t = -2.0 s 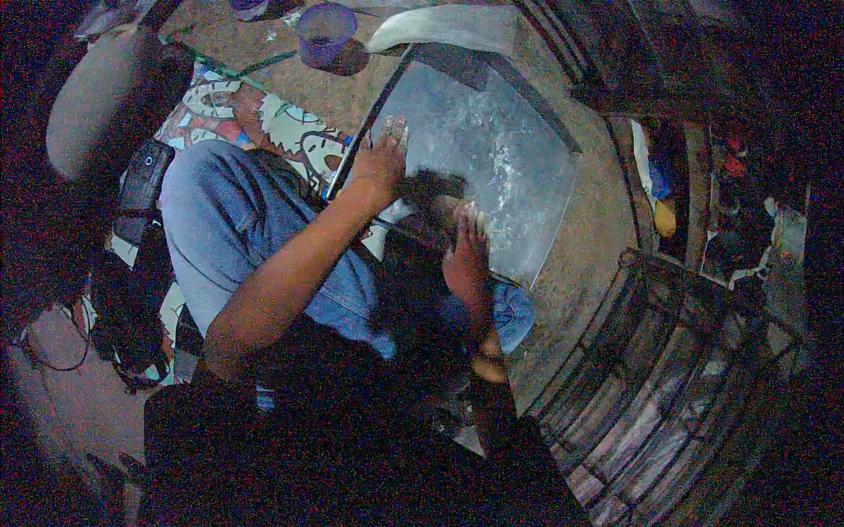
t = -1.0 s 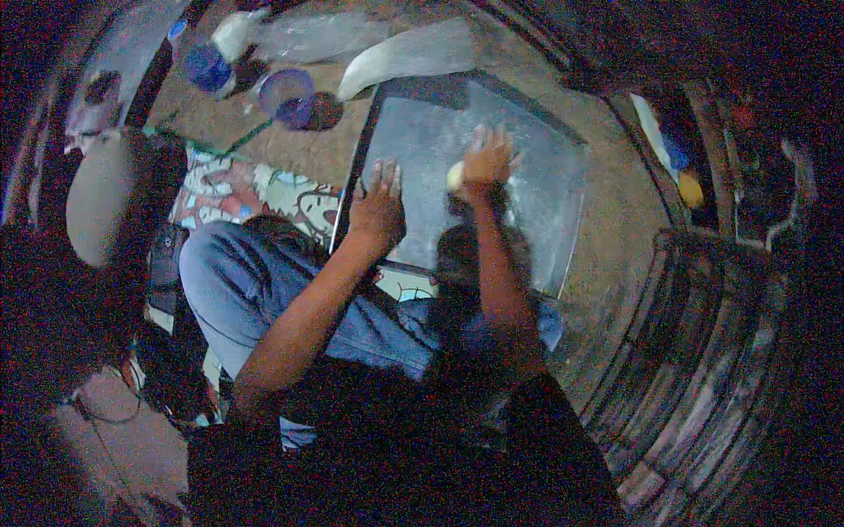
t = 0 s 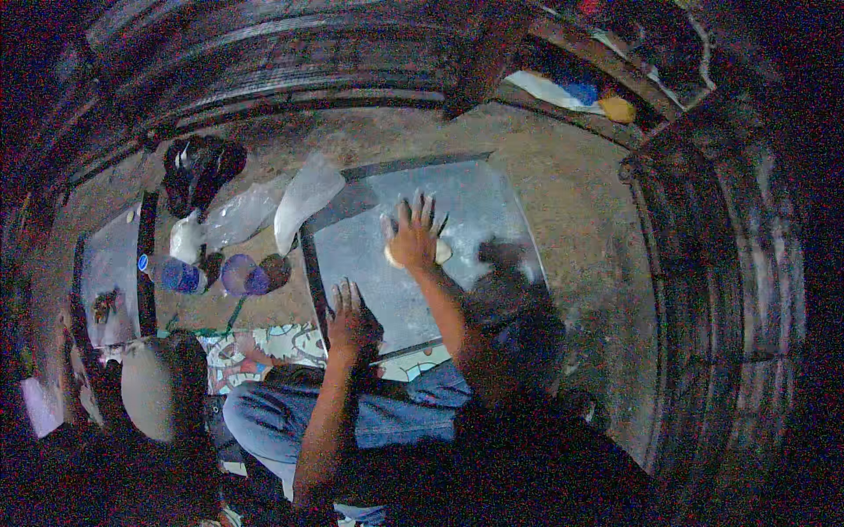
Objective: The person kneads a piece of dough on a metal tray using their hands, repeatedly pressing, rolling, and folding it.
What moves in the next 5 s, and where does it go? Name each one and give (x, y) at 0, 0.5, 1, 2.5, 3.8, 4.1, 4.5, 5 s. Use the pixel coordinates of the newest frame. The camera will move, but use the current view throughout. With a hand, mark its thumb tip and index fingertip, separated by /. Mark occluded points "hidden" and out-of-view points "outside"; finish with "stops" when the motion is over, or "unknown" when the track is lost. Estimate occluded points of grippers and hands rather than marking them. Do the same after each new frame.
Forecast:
pale piece of dough: (418, 254) (419, 243) (432, 294) (436, 297) (430, 275) (437, 278) (421, 249) (419, 241)
left hand: (371, 323)/(350, 283) (374, 323)/(352, 283) (371, 319)/(351, 279) (372, 316)/(358, 276) (364, 281)/(368, 288) (370, 280)/(364, 282) (385, 291)/(374, 286) (387, 291)/(374, 283)
right hand: (386, 220)/(405, 200) (390, 211)/(406, 197) (419, 332)/(421, 300) (428, 327)/(427, 301) (413, 278)/(412, 253) (430, 301)/(427, 277) (408, 242)/(400, 218) (401, 221)/(409, 200)

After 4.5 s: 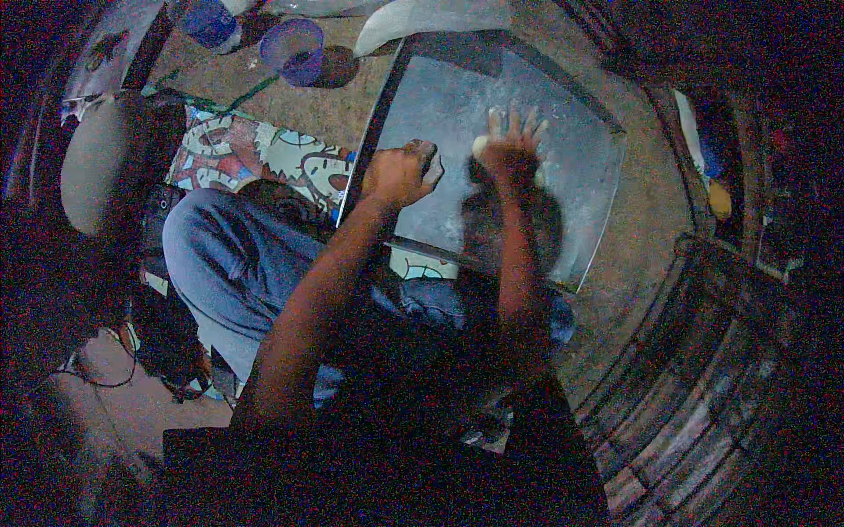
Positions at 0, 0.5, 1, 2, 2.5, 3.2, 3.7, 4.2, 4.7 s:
pale piece of dough: (496, 152) (497, 142) (492, 195) (504, 149) (494, 206) (520, 132) (493, 187) (507, 176) (500, 157)
left hand: (437, 167)/(427, 153) (437, 167)/(430, 150) (437, 162)/(432, 147) (438, 168)/(433, 149) (439, 167)/(434, 148) (437, 176)/(436, 152) (438, 169)/(435, 148) (440, 169)/(436, 149) (409, 194)/(408, 170)
right hand: (488, 135)/(498, 108) (496, 111)/(516, 100) (463, 214)/(484, 185) (493, 128)/(513, 117) (467, 230)/(483, 202) (514, 75)/(538, 62) (481, 200)/(497, 174) (479, 167)/(496, 142) (492, 91)/(510, 90)

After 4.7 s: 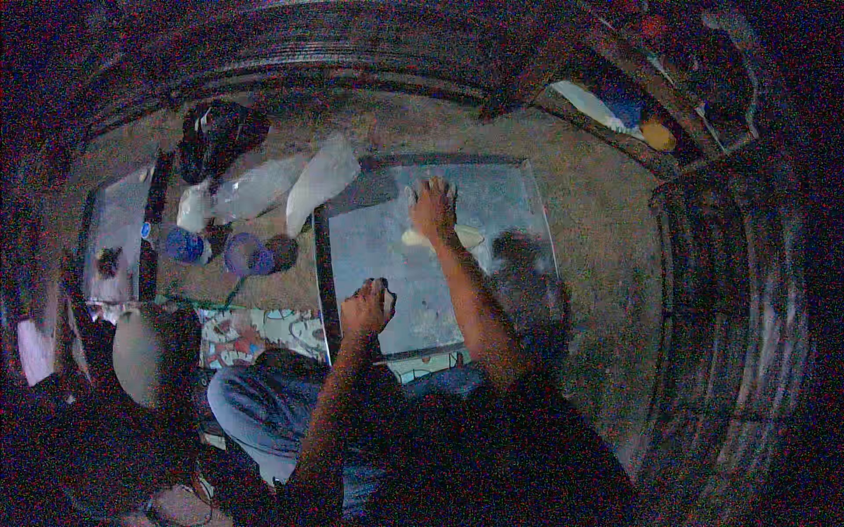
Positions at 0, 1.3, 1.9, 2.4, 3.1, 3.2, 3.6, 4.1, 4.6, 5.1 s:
pale piece of dough: (440, 237) (441, 237) (450, 264) (449, 293) (452, 244) (453, 248) (453, 291) (458, 265) (456, 247) (459, 289)
left hand: (388, 299)/(379, 283) (388, 297)/(378, 284) (389, 291)/(381, 276) (392, 270)/(375, 236) unknown
right hand: (406, 194)/(421, 184) (417, 190)/(439, 176) (427, 251)/(437, 227) (430, 305)/(444, 276) (434, 189)/(449, 174) (435, 198)/(447, 182) (426, 303)/(447, 270) (413, 239)/(443, 207) (421, 202)/(439, 181) (430, 314)/(446, 285)

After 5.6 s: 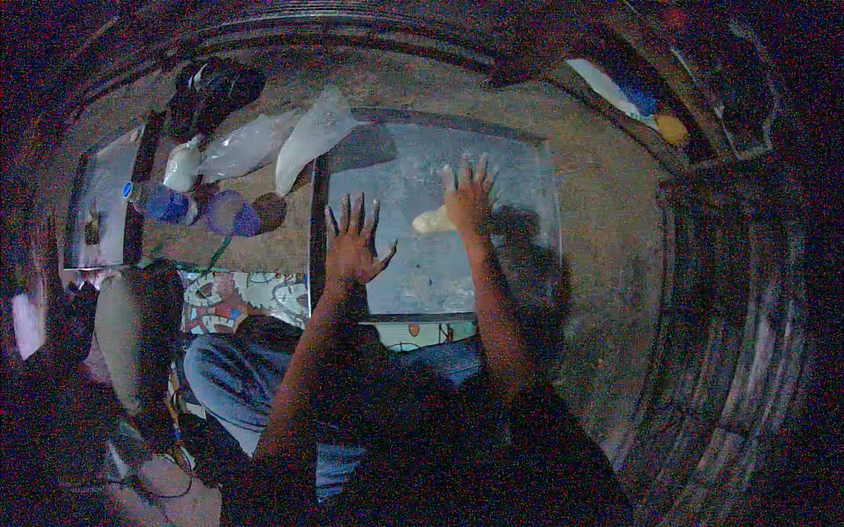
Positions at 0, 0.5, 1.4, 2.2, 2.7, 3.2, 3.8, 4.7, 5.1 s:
pale piece of dough: (446, 219) (454, 210) (454, 221) (454, 260) (440, 220) (459, 252) (442, 240) (456, 261) (445, 234)
right hand: (448, 174)/(465, 156) (462, 167)/(477, 156) (472, 166)/(482, 152) (417, 292)/(429, 257) (401, 171)/(419, 144) (397, 271)/(417, 241) (413, 215)/(434, 189) (437, 289)/(450, 260) (429, 220)/(446, 194)

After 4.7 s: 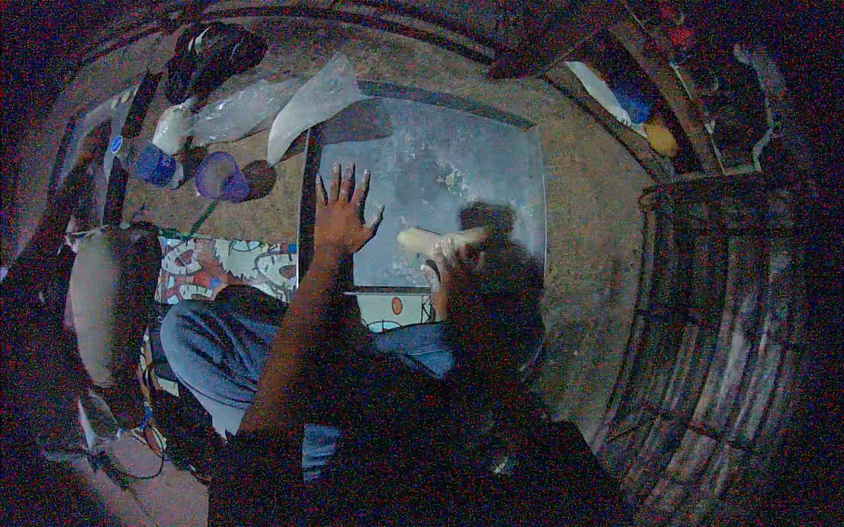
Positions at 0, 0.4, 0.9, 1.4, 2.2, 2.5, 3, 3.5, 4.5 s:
pale piece of dough: (442, 242) (433, 215) (445, 189) (443, 233) (443, 197) (443, 209) (441, 224) (443, 207) (444, 238)
right hand: (421, 269)/(436, 241) (418, 200)/(437, 175) (441, 150)/(456, 143) (443, 258)/(452, 237) (444, 157)/(458, 137) (451, 203)/(457, 188) (452, 251)/(466, 242) (456, 164)/(479, 152) (431, 272)/(439, 239)

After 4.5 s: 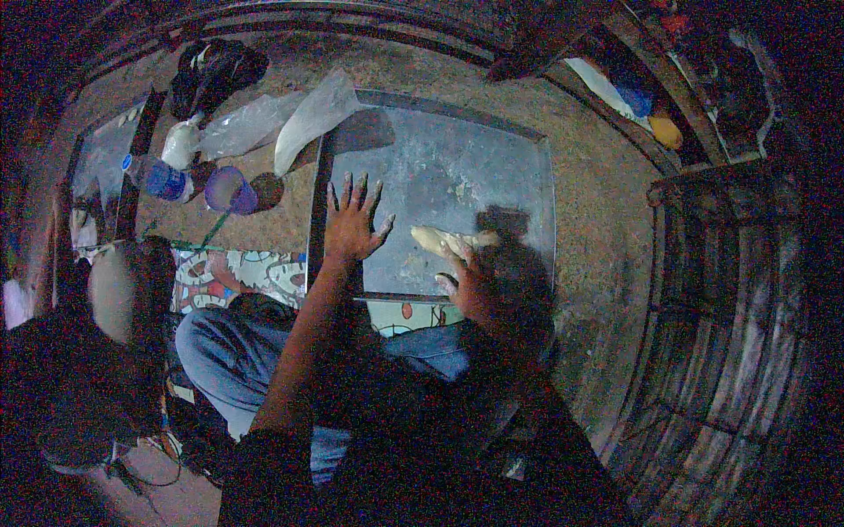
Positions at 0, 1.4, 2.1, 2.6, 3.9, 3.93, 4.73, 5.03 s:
pale piece of dough: (451, 244) (450, 237) (454, 243) (448, 245) (428, 263) (430, 264) (433, 251) (436, 268)
right hand: (439, 277)/(446, 245) (455, 258)/(467, 220) (465, 268)/(470, 236) (449, 262)/(455, 228) (431, 269)/(440, 241) (430, 272)/(438, 243) (412, 246)/(420, 217) (416, 294)/(428, 261)

